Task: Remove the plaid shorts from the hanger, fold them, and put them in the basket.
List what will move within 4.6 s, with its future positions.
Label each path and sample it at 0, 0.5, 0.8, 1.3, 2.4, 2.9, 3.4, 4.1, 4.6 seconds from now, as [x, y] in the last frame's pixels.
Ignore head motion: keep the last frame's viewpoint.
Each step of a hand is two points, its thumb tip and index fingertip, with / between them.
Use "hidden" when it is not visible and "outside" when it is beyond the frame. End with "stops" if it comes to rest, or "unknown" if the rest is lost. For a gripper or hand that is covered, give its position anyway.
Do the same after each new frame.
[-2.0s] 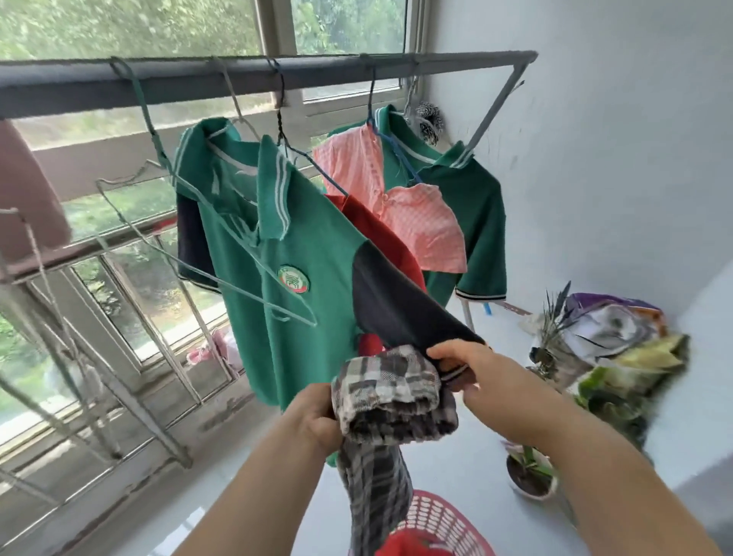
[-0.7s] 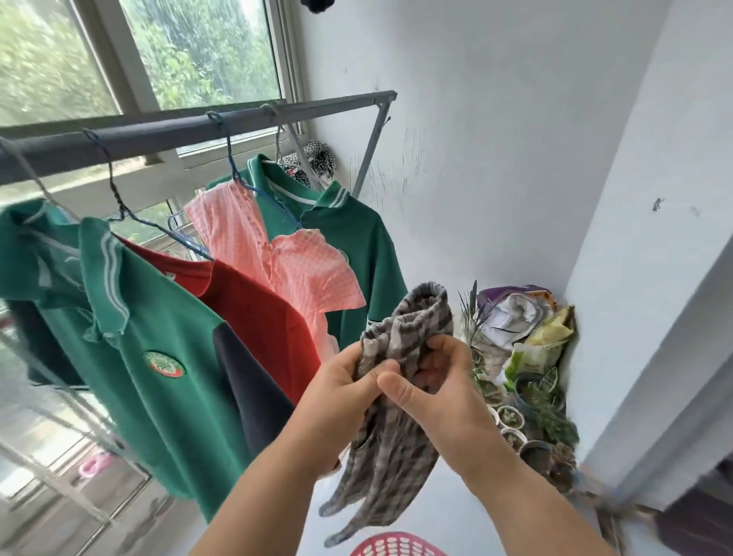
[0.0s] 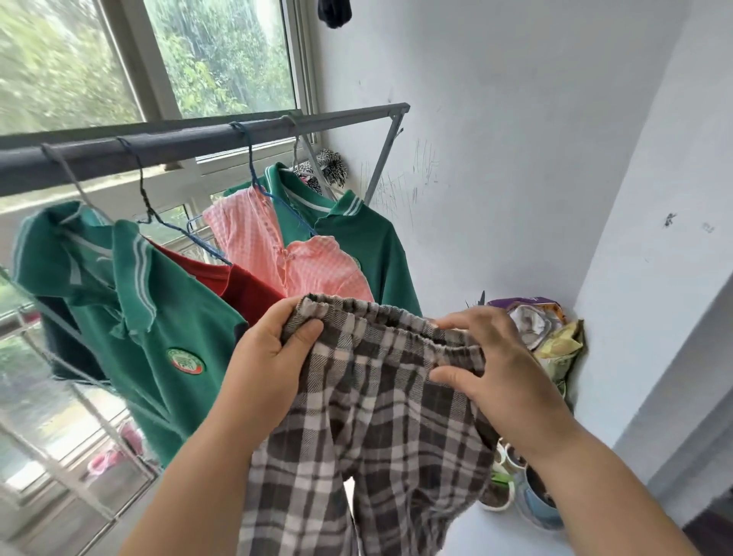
plaid shorts: [366, 430] [377, 433] [392, 432] [388, 433] [410, 427] [415, 394] [427, 395] [365, 455] [397, 475]
left hand: [321, 319]/[329, 303] [307, 343]/[319, 345] [330, 327]/[328, 363] [386, 319]/[387, 330] [359, 331]/[369, 308] [364, 367]/[355, 352] [368, 374]/[371, 382] [324, 347]/[318, 340] [343, 402]/[333, 382]
right hand: [426, 377]/[431, 330] [438, 342]/[453, 349] [445, 330]/[463, 329] [390, 307]/[413, 303] [380, 353]/[385, 318] [411, 304]/[419, 282] [441, 289]/[446, 276] [425, 420]/[421, 423] [441, 419]/[444, 412]

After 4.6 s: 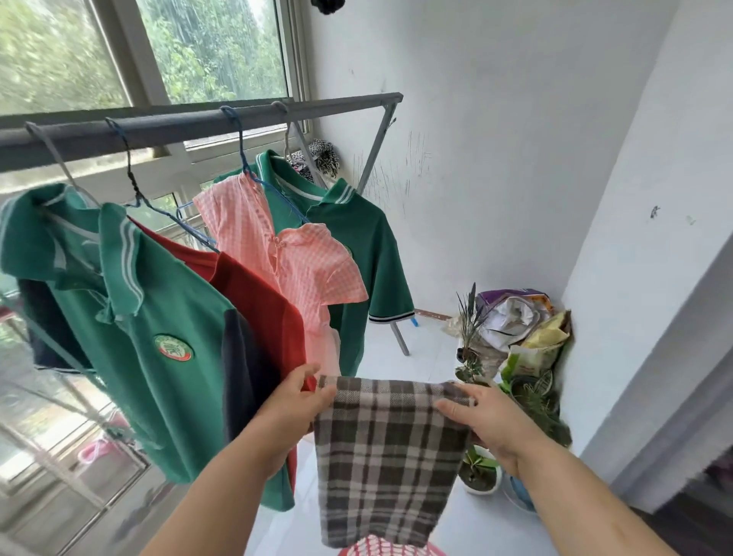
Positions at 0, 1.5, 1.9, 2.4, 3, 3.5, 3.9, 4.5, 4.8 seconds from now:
plaid shorts: [387, 456] outside [387, 555] outside outside outside outside outside outside
left hand: [334, 387]/[325, 368] [345, 552]/[350, 555] outside outside outside outside [345, 551]/[352, 549] outside outside
right hand: [430, 402]/[433, 396] [425, 542]/[420, 536] [428, 555]/[423, 545] outside outside outside [425, 543]/[418, 532] outside outside

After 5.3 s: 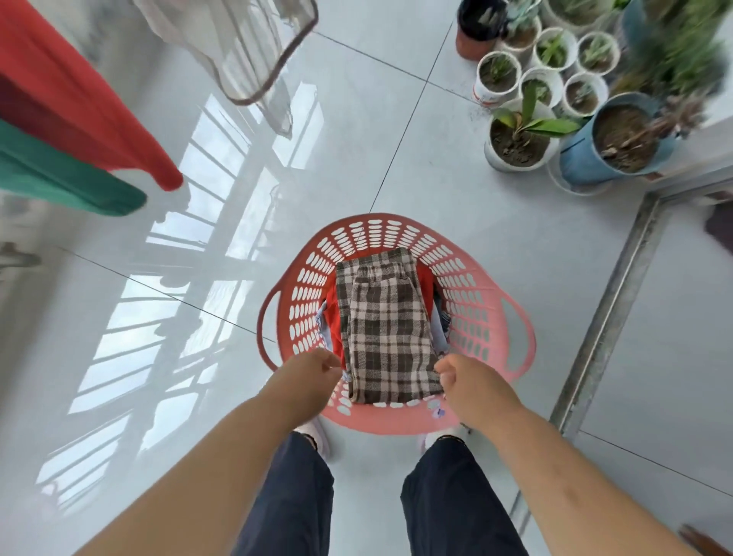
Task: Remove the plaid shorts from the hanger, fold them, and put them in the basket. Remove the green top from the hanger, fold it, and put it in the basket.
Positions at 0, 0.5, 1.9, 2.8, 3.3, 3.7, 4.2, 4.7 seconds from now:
left hand: [342, 364]/[342, 362] [334, 321]/[331, 314] unknown
right hand: [452, 373]/[436, 367] [496, 338]/[488, 357] unknown

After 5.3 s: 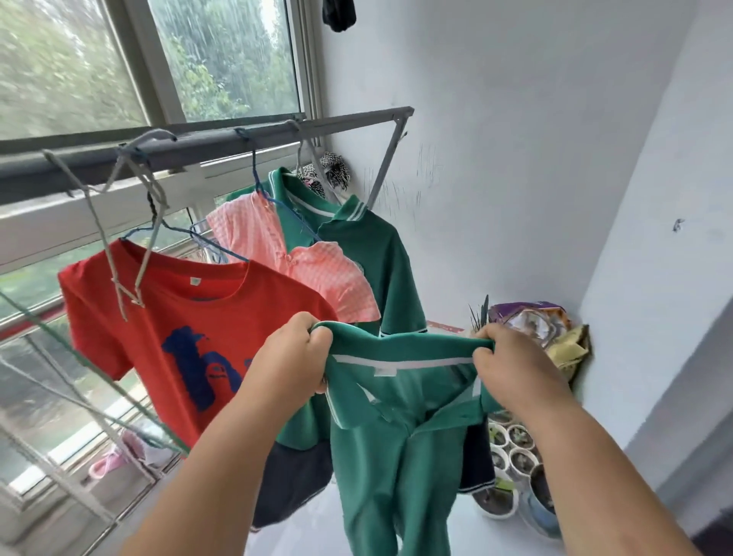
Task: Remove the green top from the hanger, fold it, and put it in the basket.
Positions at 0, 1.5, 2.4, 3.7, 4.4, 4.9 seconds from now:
green polo shirt with navy sleeves: [395, 441] [386, 464] [379, 452] [420, 450] [403, 448] [411, 439]
left hand: [315, 330]/[328, 341] [375, 390]/[377, 372] [353, 370]/[356, 358] [337, 367]/[348, 369] [362, 366]/[368, 371] [357, 367]/[375, 343]
right hand: [484, 351]/[469, 346] [439, 331]/[420, 345] [403, 364]/[403, 356] [422, 299]/[408, 316] [432, 290]/[414, 304] [449, 288]/[441, 308]

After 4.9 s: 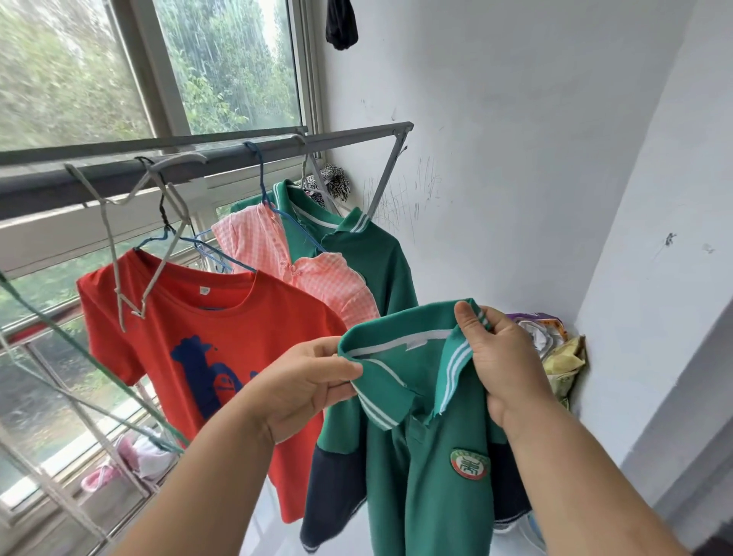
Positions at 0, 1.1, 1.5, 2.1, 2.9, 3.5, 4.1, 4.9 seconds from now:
green polo shirt with navy sleeves: [418, 447] [388, 457] [401, 456] [370, 442] [404, 426] [424, 425] [421, 425] [390, 426]
left hand: [366, 375]/[381, 352] [384, 346]/[369, 348] [387, 330]/[380, 364] [369, 326]/[384, 327] [340, 358]/[359, 355] [379, 339]/[401, 337] [428, 342]/[415, 355] [397, 312]/[388, 281]
right hand: [454, 298]/[446, 318] [391, 346]/[402, 332] [381, 358]/[381, 337] [373, 358]/[378, 333] [435, 319]/[448, 308] [470, 317]/[479, 314] [471, 308]/[464, 297] [420, 399]/[397, 367]

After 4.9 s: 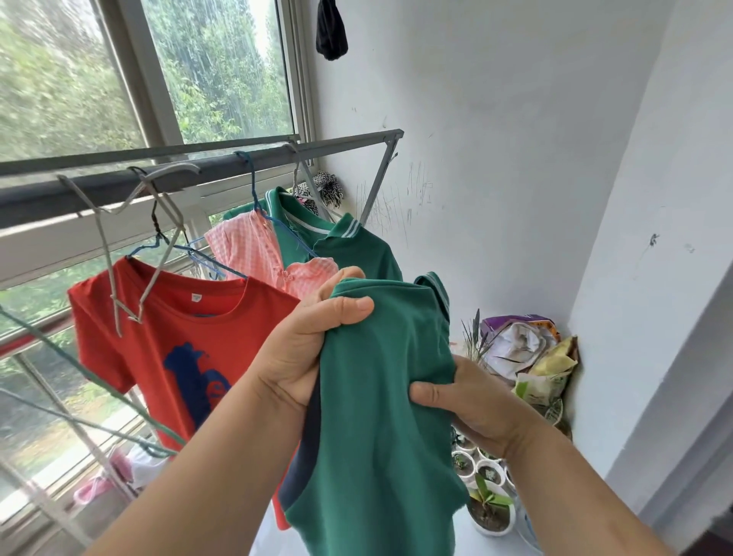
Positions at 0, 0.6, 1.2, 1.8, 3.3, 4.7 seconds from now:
green polo shirt with navy sleeves: [378, 424] [400, 431] [394, 409] [396, 411] outside outside
left hand: [382, 313]/[375, 284] [367, 372]/[380, 381] [348, 350]/[360, 335] [350, 328]/[383, 342] outside outside
right hand: [406, 397]/[386, 368] [414, 361]/[403, 349] [425, 316]/[423, 307] [438, 309]/[432, 311] outside outside

